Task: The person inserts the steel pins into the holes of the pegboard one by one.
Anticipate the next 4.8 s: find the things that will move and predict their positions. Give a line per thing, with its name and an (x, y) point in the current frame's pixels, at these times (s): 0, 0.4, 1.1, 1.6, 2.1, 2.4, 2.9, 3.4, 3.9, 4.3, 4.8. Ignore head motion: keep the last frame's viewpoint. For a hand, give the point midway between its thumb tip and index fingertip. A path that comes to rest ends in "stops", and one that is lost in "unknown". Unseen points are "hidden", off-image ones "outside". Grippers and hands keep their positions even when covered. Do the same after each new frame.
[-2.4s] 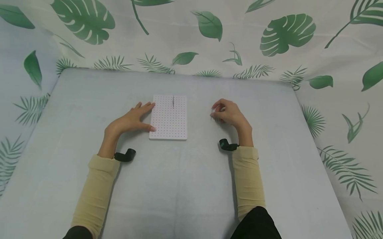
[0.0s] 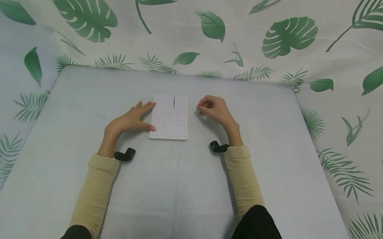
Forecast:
thin steel pin: (197, 109) (192, 107) (186, 106) (180, 105) (175, 105) stops
right hand: (205, 108) (200, 106) (194, 104) (188, 102) (183, 102) (181, 103) (181, 105) (181, 106) (181, 107) (183, 107) (188, 108)

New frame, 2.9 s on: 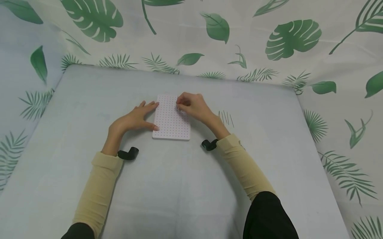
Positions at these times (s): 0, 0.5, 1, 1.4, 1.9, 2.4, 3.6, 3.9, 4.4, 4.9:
right hand: (184, 105) (185, 106) (184, 107) (186, 108) (191, 108) (200, 109) (218, 113) (222, 115) (225, 117) (225, 117)

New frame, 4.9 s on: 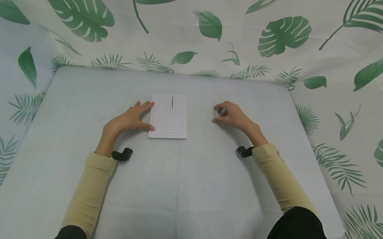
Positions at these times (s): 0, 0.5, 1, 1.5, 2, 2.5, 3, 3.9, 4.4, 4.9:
thin steel pin: (214, 114) (215, 113) (215, 111) (213, 110) (208, 109) (203, 108) (197, 107) (185, 105) (180, 105) (175, 107)
right hand: (220, 115) (221, 114) (221, 110) (219, 109) (215, 109) (210, 107) (203, 105) (192, 103) (187, 103) (182, 105)

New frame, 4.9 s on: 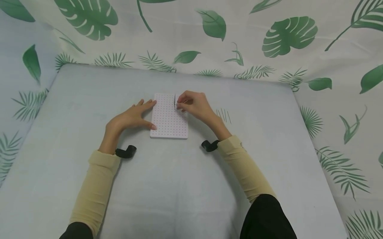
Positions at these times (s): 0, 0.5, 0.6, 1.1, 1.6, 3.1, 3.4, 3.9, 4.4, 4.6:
right hand: (185, 105) (182, 106) (181, 107) (180, 108) (181, 108) (200, 109) (206, 109) (216, 110) (221, 113) (223, 114)

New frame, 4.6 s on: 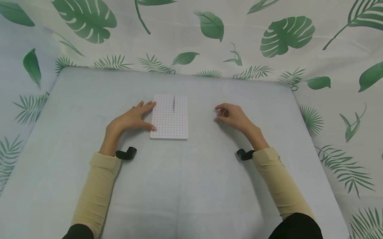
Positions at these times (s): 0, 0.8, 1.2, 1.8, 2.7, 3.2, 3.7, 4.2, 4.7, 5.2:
thin steel pin: (217, 115) (217, 116) (218, 113) (215, 111) (207, 109) (201, 107) (195, 105) (190, 103) (184, 100) (178, 100)
right hand: (222, 114) (223, 116) (224, 114) (222, 111) (214, 108) (208, 106) (201, 104) (197, 100) (192, 97) (187, 97)

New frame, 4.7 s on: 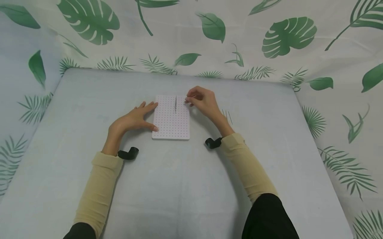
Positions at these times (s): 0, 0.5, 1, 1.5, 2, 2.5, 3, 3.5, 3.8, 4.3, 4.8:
right hand: (194, 98) (189, 97) (187, 99) (186, 100) (189, 101) (196, 102) (204, 105) (213, 108) (218, 111) (228, 114) (229, 117)

